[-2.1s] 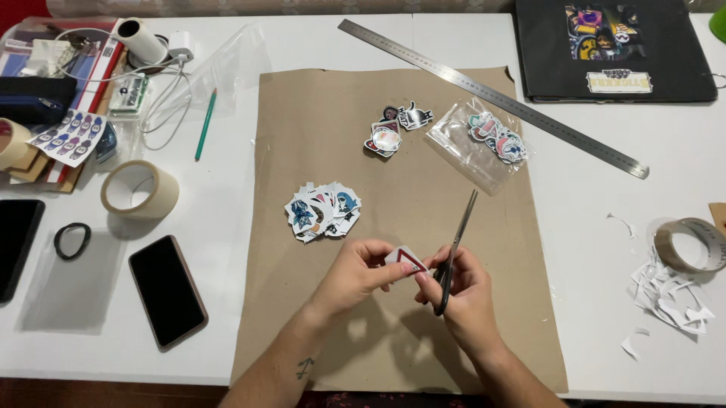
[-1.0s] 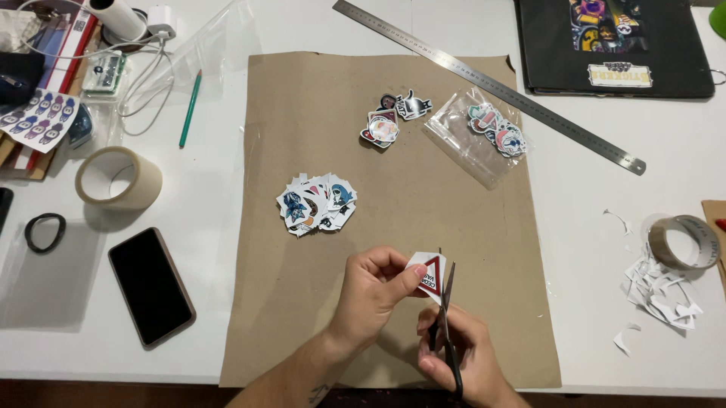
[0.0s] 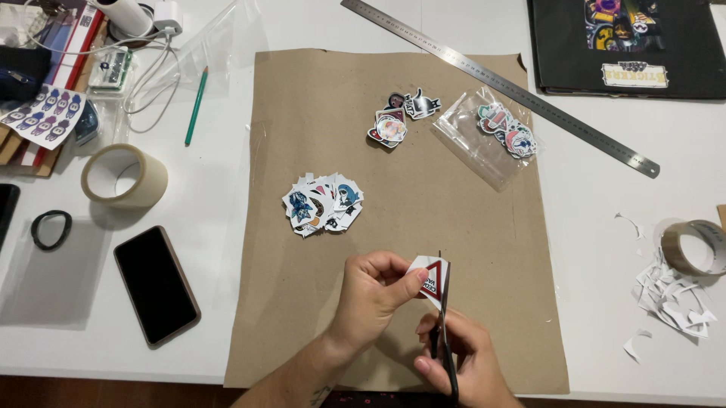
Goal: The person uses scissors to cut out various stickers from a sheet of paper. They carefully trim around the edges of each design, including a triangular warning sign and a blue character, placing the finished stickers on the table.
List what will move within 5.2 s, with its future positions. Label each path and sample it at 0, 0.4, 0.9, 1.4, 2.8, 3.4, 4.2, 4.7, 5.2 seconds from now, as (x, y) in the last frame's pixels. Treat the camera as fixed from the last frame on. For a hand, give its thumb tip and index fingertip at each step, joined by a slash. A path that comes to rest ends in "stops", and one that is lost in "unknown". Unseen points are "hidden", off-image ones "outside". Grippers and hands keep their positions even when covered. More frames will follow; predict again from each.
red triangular warning sticker: (430, 281) (429, 280) (428, 279) (427, 276) (432, 293) (426, 283) (421, 267) (421, 266) (425, 274)
left hand: (427, 274)/(423, 279) (427, 273)/(422, 279) (426, 271)/(421, 279) (431, 276)/(429, 285) (439, 293)/(435, 304) (431, 283)/(425, 286) (427, 265)/(426, 266) (429, 263)/(429, 262) (434, 273)/(432, 266)
right hand: (415, 360)/(422, 340) (414, 358)/(422, 339) (412, 355)/(422, 339) (410, 347)/(420, 332) (421, 337)/(427, 329) (423, 343)/(430, 334) (420, 353)/(423, 343) stops

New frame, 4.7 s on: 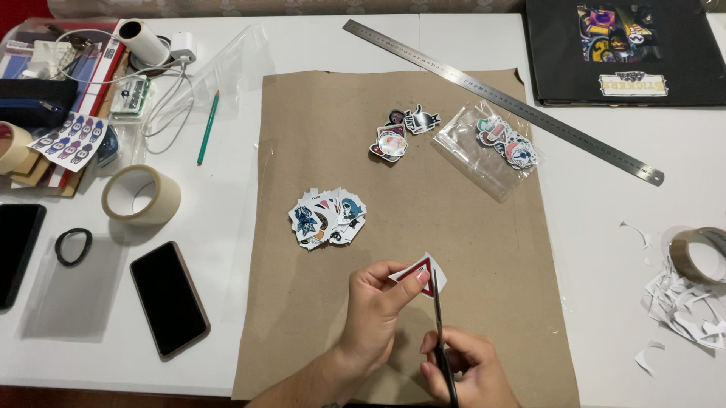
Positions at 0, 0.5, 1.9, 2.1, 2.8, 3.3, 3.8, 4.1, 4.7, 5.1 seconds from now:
black-handled scissors: (440, 340) (442, 339) (448, 332) (449, 331) (452, 331) (455, 331) (454, 332) (453, 334) (448, 340) (448, 341)
red triangular warning sticker: (421, 278) (425, 285) (434, 295) (436, 298) (440, 304) (442, 306) (432, 296) (430, 287) (429, 279) (432, 281)
left hand: (428, 275)/(428, 274) (433, 284)/(432, 278) (442, 294)/(441, 292) (446, 298)/(445, 298) (451, 303)/(446, 311) (452, 309)/(450, 307) (445, 296)/(445, 295) (443, 290)/(446, 285) (438, 281)/(440, 280) (441, 284)/(440, 284)
right hand: (421, 366)/(427, 358) (421, 368)/(427, 359) (425, 360)/(431, 351) (426, 360)/(432, 349) (432, 357)/(437, 351) (434, 356)/(440, 352) (435, 358)/(441, 351) (435, 361)/(440, 353) (433, 370)/(440, 364) (432, 373)/(440, 366)

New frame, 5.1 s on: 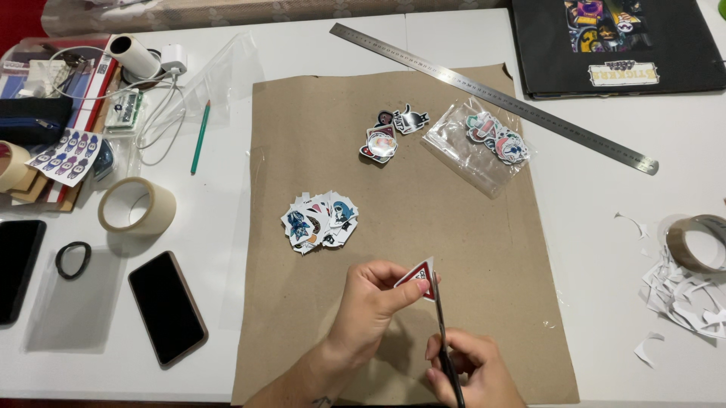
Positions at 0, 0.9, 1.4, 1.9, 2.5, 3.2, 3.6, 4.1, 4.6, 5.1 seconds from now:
black-handled scissors: (442, 339) (442, 333) (443, 331) (446, 330) (449, 330) (452, 329) (452, 330) (453, 332) (461, 321) (468, 329)
red triangular warning sticker: (421, 280) (426, 290) (427, 292) (433, 301) (436, 306) (435, 307) (428, 302) (424, 291) (412, 262) (419, 239)
left hand: (430, 283)/(429, 283) (436, 295)/(436, 295) (437, 296)/(438, 296) (443, 305)/(442, 309) (447, 312)/(441, 316) (447, 312)/(446, 319) (438, 306)/(441, 298) (430, 292)/(432, 288) (416, 263)/(416, 259) (421, 243)/(411, 237)
right hand: (428, 372)/(435, 365) (426, 365)/(433, 358) (427, 362)/(435, 358) (430, 362)/(433, 351) (432, 360)/(437, 352) (437, 360)/(441, 353) (437, 361)/(444, 356) (436, 363)/(444, 358) (442, 347)/(447, 342) (463, 359)/(447, 352)

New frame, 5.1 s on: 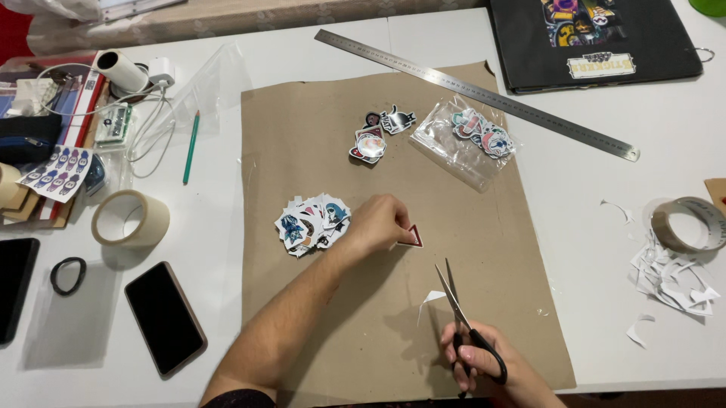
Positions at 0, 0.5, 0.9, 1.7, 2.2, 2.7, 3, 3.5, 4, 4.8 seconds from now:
black-handled scissors: (463, 322) (439, 329) (435, 347) (370, 354) (356, 296) (358, 296) (356, 293) stops
red triangular warning sticker: (411, 237) (408, 234) (408, 234) (408, 234) (408, 234) (408, 234) (405, 234) (414, 219) (423, 213) (377, 136)
left hand: (413, 241)/(403, 236) (421, 305)/(445, 317) (417, 268)/(419, 275) (361, 342)/(368, 346) (345, 280)/(350, 282) (349, 281)/(352, 278) (347, 279)/(348, 274) stops
right hand: (459, 351)/(444, 346) (463, 369)/(424, 362) (444, 397)/(419, 376) (381, 365)/(385, 360) (451, 303)/(481, 249) (504, 251)/(507, 236) (410, 243)/(402, 224) (425, 221)/(428, 222) (420, 232)/(420, 228) (394, 166)/(402, 159)

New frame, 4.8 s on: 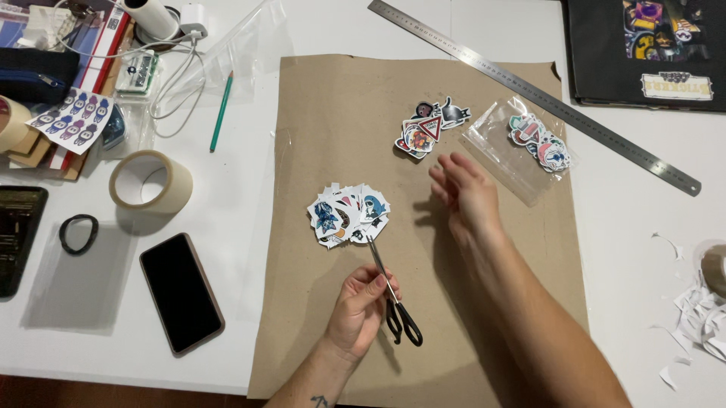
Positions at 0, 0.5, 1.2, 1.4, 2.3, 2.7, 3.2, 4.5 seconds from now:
black-handled scissors: (392, 295) (411, 303) (444, 274) (443, 275) (455, 270) (512, 243) (500, 243) (516, 248)
blue character sticker: (324, 218) (324, 218) (324, 215) (313, 211) (362, 233) (454, 246) (455, 242) (456, 262)
left hand: (386, 279)/(387, 275) (406, 287)/(408, 282) (341, 229)/(316, 197) (322, 217)/(308, 194) (364, 244)/(359, 214) (464, 252)/(453, 250) (463, 248)/(457, 248) (464, 266)/(462, 258)
right hand: (447, 164)/(451, 157) (438, 336)/(408, 297) (450, 323)/(423, 280) (460, 320)/(425, 280) (436, 308)/(437, 280) (470, 251)/(490, 245) (463, 256)/(481, 249) (473, 258)/(492, 252)

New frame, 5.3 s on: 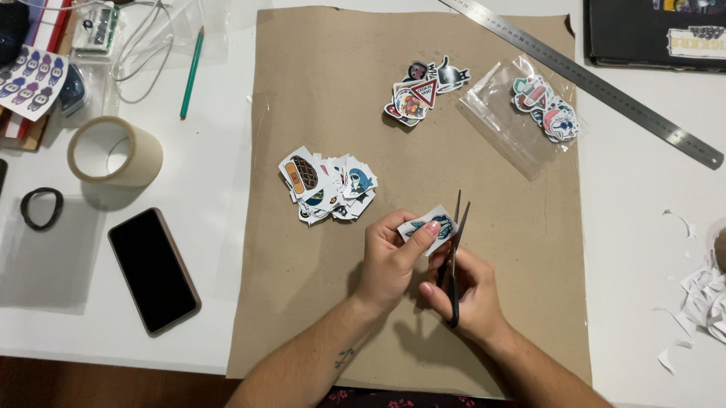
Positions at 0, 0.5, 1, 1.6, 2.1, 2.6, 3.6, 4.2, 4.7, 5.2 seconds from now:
left hand: (435, 225)/(427, 239) (438, 224)/(429, 238) (438, 222)/(431, 239) (441, 226)/(436, 240) (442, 225)/(437, 239) (440, 224)/(434, 236) (442, 230)/(440, 232) (440, 228)/(438, 230) (435, 222)/(431, 223) (432, 219)/(428, 218)

